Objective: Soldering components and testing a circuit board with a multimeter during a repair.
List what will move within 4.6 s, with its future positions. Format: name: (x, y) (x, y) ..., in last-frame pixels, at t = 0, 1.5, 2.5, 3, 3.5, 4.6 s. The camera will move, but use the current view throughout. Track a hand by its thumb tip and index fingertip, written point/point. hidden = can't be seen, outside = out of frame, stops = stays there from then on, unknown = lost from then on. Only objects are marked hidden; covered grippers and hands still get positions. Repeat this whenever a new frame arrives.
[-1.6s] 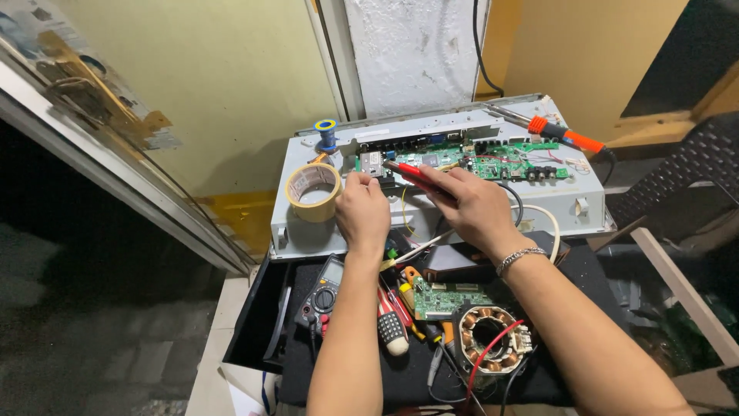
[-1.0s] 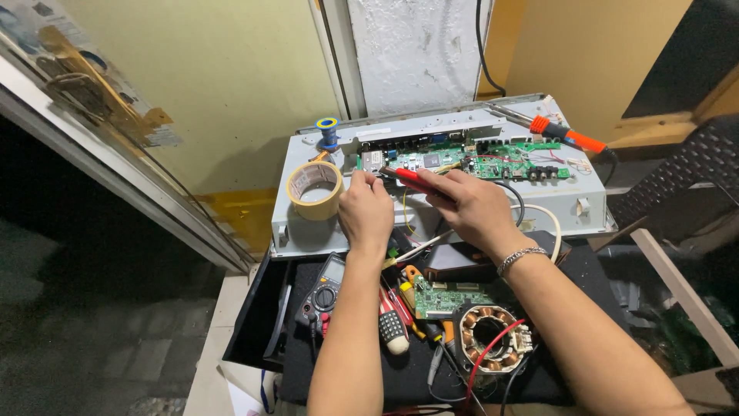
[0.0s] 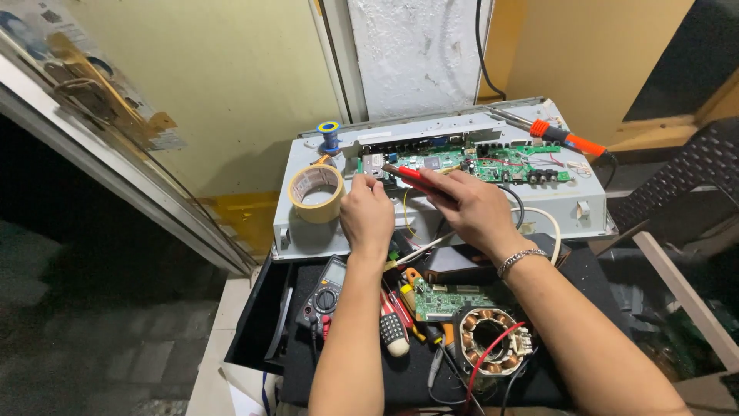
red utility knife: (416, 178) (414, 182) (416, 179) (415, 180) (416, 180) (466, 144)
left hand: (377, 185)/(376, 188) (378, 187)/(377, 191) (377, 186)/(376, 189) (378, 187)/(378, 191) (376, 187)/(376, 190) (410, 182)/(411, 182)
right hand: (429, 198)/(421, 175) (430, 199)/(419, 175) (427, 197)/(419, 172) (429, 198)/(420, 175) (429, 198)/(420, 175) (462, 163)/(476, 140)

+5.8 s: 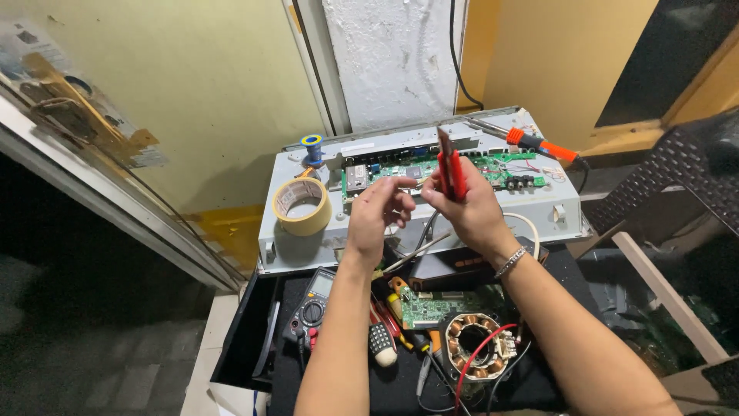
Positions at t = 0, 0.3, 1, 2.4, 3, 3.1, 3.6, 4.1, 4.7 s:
red utility knife: (451, 172) (456, 169) (450, 170) (445, 166) (448, 167) (449, 166) (455, 160) (413, 181) (401, 191)
left hand: (393, 180)/(415, 181) (423, 201)/(423, 175) (413, 191)/(412, 196) (387, 180)/(388, 181) (422, 190)/(421, 193) (424, 193)/(422, 194) (399, 185)/(399, 187) (358, 190)/(356, 189) (357, 192)/(355, 194)
right hand: (425, 190)/(433, 175) (427, 194)/(437, 177) (424, 200)/(432, 180) (427, 189)/(434, 176) (431, 189)/(438, 167) (430, 189)/(437, 167) (441, 175)/(449, 162) (421, 196)/(416, 176) (407, 206)/(397, 182)

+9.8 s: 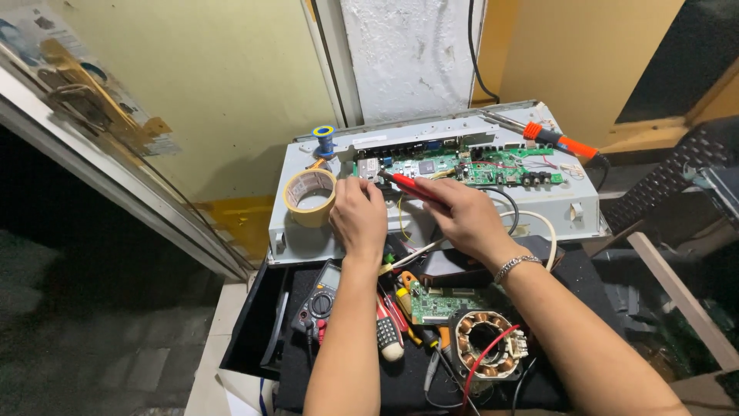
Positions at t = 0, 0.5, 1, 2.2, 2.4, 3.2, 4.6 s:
red utility knife: (415, 187) (412, 189) (412, 190) (413, 188) (415, 187) (456, 134) (432, 155)
left hand: (368, 188)/(366, 191) (367, 188)/(365, 191) (368, 186)/(366, 190) (367, 188)/(366, 191) (367, 189)/(367, 191) (419, 181)/(418, 180) (407, 179)/(409, 182)
right hand: (424, 205)/(413, 181) (423, 207)/(410, 184) (424, 209)/(411, 186) (424, 205)/(411, 181) (426, 204)/(414, 181) (460, 170)/(445, 162) (435, 188)/(430, 180)

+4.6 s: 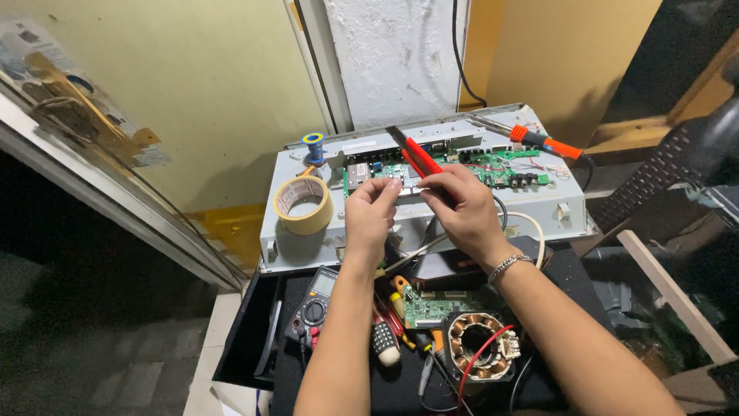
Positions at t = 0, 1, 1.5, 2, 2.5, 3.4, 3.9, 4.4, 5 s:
red utility knife: (420, 159) (428, 158) (413, 187) (407, 190) (406, 190) (428, 170) (459, 186) (428, 204) (429, 206)
left hand: (397, 183)/(399, 187) (405, 183)/(403, 187) (358, 188)/(357, 192) (354, 189)/(353, 196) (354, 191)/(354, 197) (357, 187)/(357, 192) (321, 179)/(321, 182) (338, 178)/(339, 179) (415, 191)/(413, 193)
right hand: (424, 192)/(419, 184) (429, 184)/(428, 183) (419, 205)/(414, 177) (415, 208)/(407, 183) (415, 209)/(406, 183) (430, 191)/(436, 166) (478, 185)/(475, 174) (436, 205)/(441, 198) (419, 195)/(414, 173)

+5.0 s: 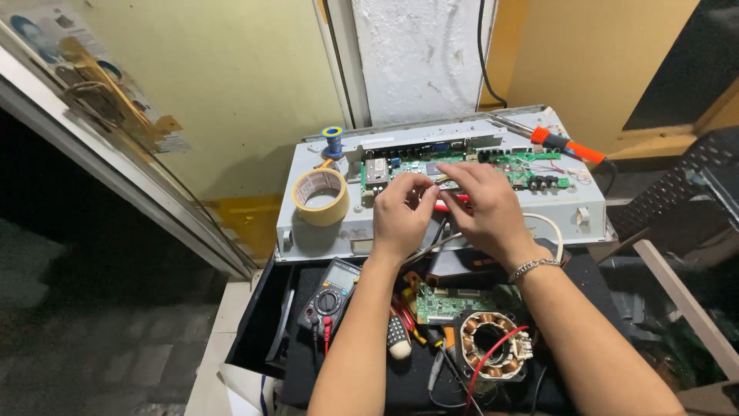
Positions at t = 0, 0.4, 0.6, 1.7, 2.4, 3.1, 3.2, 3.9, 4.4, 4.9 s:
blue solder wire spool: (334, 142) (334, 142) (334, 142) (354, 89) (435, 161) stops
orange and black soldering iron: (554, 141) (554, 141) (554, 141) (554, 141) (554, 141) (554, 141) (554, 141) (554, 141) (575, 136) (585, 128)
left hand: (436, 188)/(433, 189) (437, 190)/(434, 191) (400, 179)/(403, 156) (341, 80)/(341, 85) (424, 135)/(414, 138) (435, 177)/(435, 176) (416, 169)/(417, 168) (414, 179)/(412, 183) (415, 180)/(413, 186) (430, 178)/(428, 185)
right hand: (439, 192)/(435, 169) (444, 190)/(442, 190) (449, 188)/(447, 186) (464, 181)/(459, 185) (453, 184)/(449, 184) (467, 174)/(460, 172) (522, 148)/(515, 134) (631, 133)/(590, 139) (620, 141)/(608, 159) (607, 123)/(609, 143)

